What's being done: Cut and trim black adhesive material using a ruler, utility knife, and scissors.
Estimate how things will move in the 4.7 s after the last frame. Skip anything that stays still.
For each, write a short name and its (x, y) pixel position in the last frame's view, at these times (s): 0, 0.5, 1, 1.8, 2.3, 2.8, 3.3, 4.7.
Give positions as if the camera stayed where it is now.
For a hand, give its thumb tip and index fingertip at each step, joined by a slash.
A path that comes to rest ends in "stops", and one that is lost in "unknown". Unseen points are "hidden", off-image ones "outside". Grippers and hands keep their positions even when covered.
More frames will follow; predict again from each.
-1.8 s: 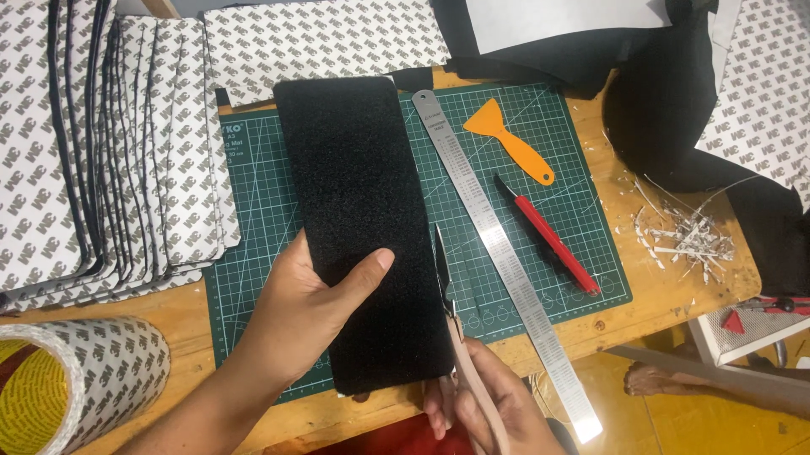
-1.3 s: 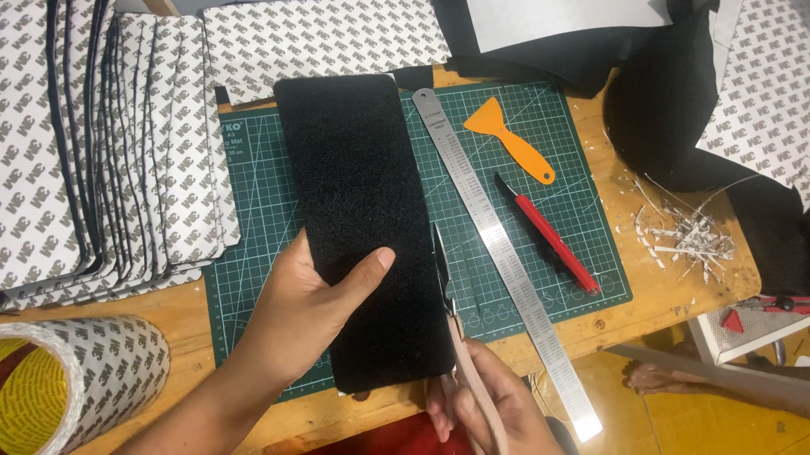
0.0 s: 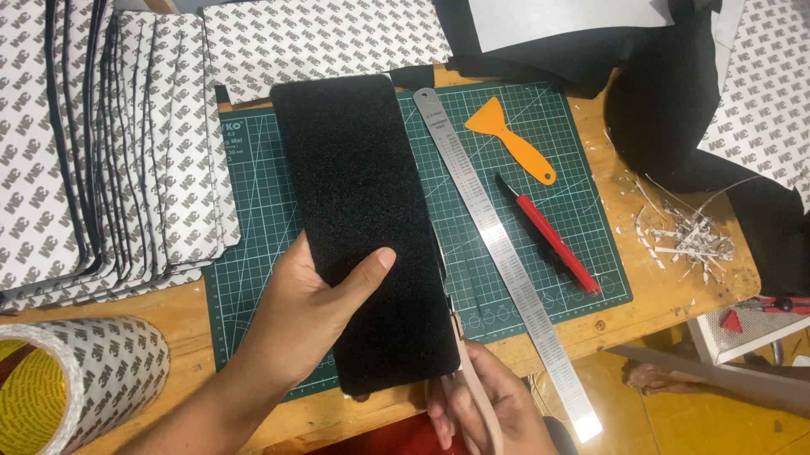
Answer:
beige-handled scissors: (457, 324) (464, 317) (485, 305) (595, 216) (519, 225) (383, 235) (393, 252) (388, 259)
left hand: (385, 254)/(379, 228) (376, 249)/(369, 220) (376, 248)/(369, 217) (386, 247)/(312, 198) (364, 238)/(369, 266) (351, 224)/(353, 192) (341, 218)/(345, 214) (325, 211)/(330, 225)
right hand: (453, 390)/(429, 356) (481, 390)/(444, 335) (501, 366)/(465, 333) (585, 281)/(628, 210) (573, 317)/(514, 252) (475, 280)/(379, 264) (492, 279)/(380, 271) (482, 283)/(390, 275)

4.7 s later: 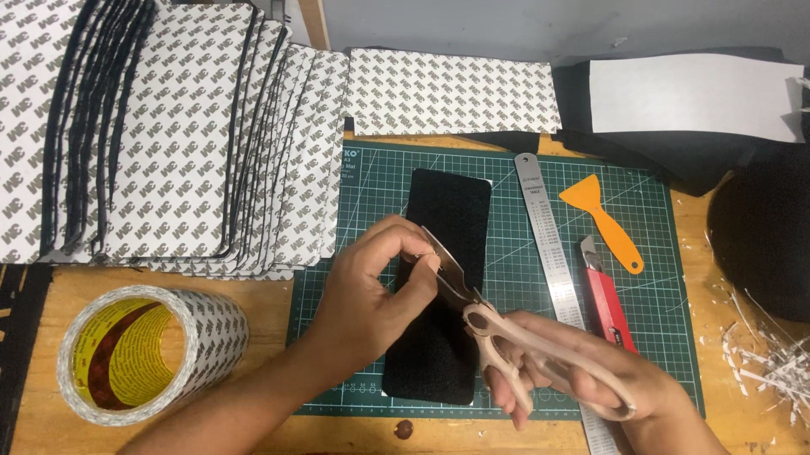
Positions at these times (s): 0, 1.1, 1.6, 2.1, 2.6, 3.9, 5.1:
black rectangular adhesive pad: (442, 296) (442, 296) (442, 296) (442, 296) (442, 296) (442, 296) (509, 350)
beige-handled scissors: (482, 320) (659, 245) (661, 236) (664, 238) (675, 239) (688, 228) (598, 176)
left hand: (434, 260)/(435, 274) (394, 259)/(403, 286) outside outside outside (480, 236)/(450, 156) (527, 262)/(515, 202)
right hand: (584, 379)/(473, 331) (660, 298)/(671, 249) (659, 271)/(683, 243) (663, 270)/(694, 253) (668, 283)/(701, 250) (693, 305)/(686, 239) (557, 258)/(582, 199)

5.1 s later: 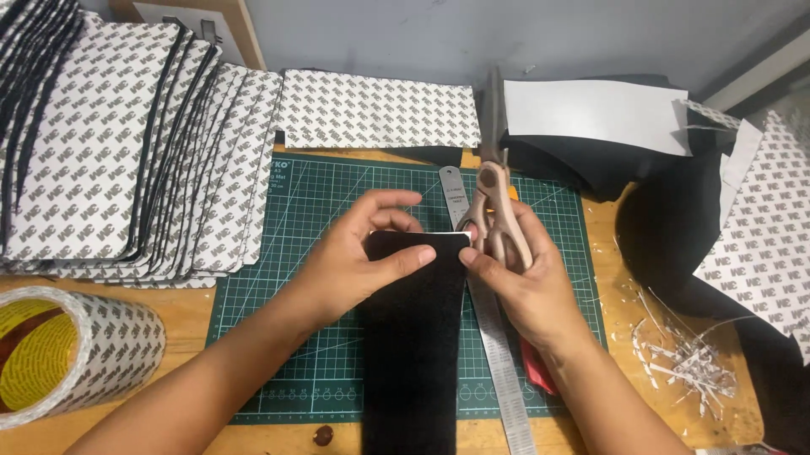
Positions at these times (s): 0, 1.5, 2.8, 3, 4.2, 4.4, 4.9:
black rectangular adhesive pad: (413, 344) (379, 312) stops
beige-handled scissors: (492, 181) (479, 219) (450, 233) stops
left hand: (424, 258)/(417, 204) (388, 214)/(385, 203) (395, 215)/(398, 210) stops
right hand: (461, 257)/(483, 202) (482, 287)/(454, 233) (466, 300)/(439, 258) (465, 297)/(443, 264) (465, 294)/(445, 261) stops

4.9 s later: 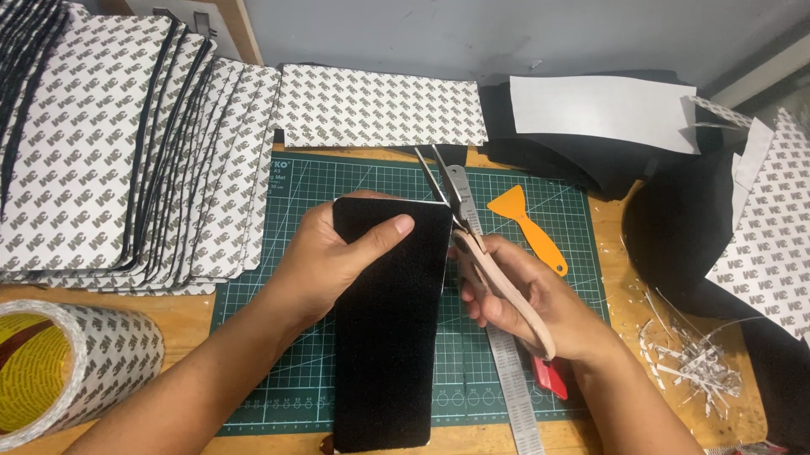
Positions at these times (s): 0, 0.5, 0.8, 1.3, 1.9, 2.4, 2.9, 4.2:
black rectangular adhesive pad: (387, 324) (381, 324) (372, 325) (352, 327) (343, 328) (339, 330) (331, 332) (324, 333)
beige-handled scissors: (466, 240) (470, 247) (471, 249) (478, 261) (477, 264) (480, 267) stops
left hand: (406, 223)/(405, 218) (409, 228)/(408, 224) (408, 230)/(408, 222) (406, 235)/(408, 234) (404, 238)/(403, 240) (404, 243)/(408, 246) (407, 249)/(409, 253) (405, 251)/(402, 260)
right hand: (483, 305)/(455, 265) (492, 312)/(459, 264) (493, 315)/(463, 269) (492, 323)/(468, 274) (496, 329)/(468, 279) stops

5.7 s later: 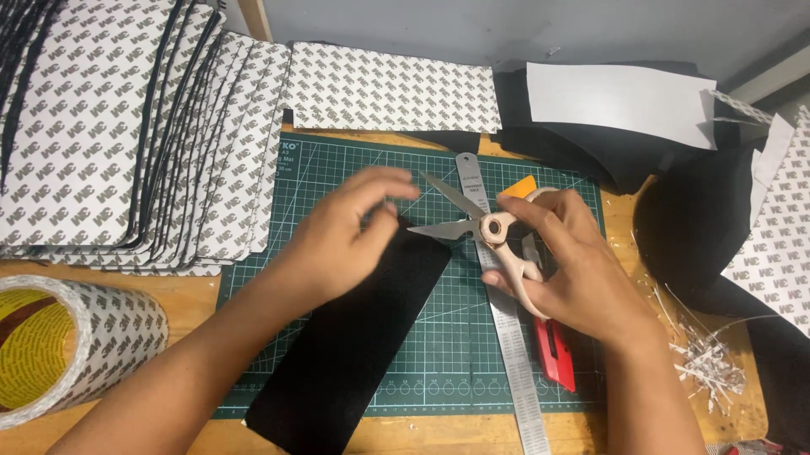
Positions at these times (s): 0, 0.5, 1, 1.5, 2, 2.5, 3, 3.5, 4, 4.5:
beige-handled scissors: (496, 229) (480, 238) (483, 231) (548, 185) (553, 184) (551, 185) stops
left hand: (392, 211)/(419, 198) (434, 251)/(437, 243) (402, 206)/(408, 205) (433, 270)/(452, 269) outside outside outside outside outside outside
right hand: (491, 281)/(501, 202) (480, 260)/(495, 203) (511, 257)/(503, 201) (520, 235)/(565, 161) (523, 234)/(566, 160) (519, 234)/(561, 163) (518, 233)/(559, 162) stops

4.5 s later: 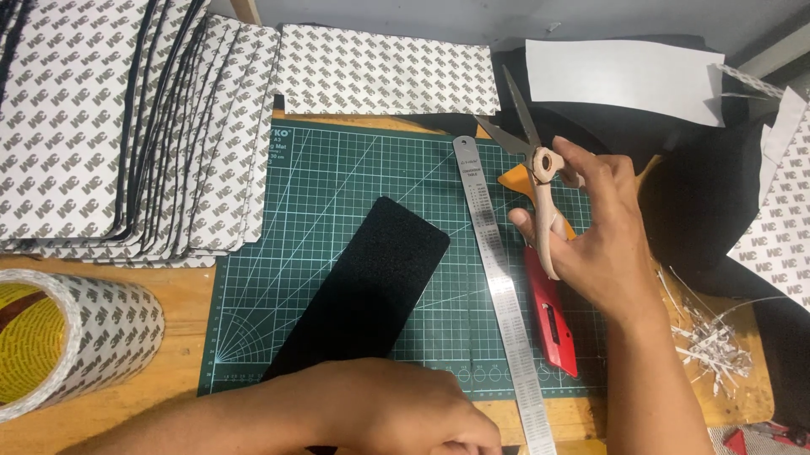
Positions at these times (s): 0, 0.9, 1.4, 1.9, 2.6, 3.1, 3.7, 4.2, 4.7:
beige-handled scissors: (545, 166) (542, 166) (545, 167) (543, 166) (540, 168) (538, 168) (533, 170) (528, 172) (520, 176)
left hand: outside outside outside outside/(465, 447) outside outside outside/(475, 453) (442, 260)/(393, 239) (408, 252)/(374, 211)
right hand: (516, 219)/(554, 144) (516, 219)/(552, 144) (517, 220)/(554, 145) (515, 220)/(553, 145) (515, 219)/(551, 146) (515, 222)/(548, 147) (511, 222)/(546, 149) (508, 224)/(541, 150) (501, 227)/(534, 158)

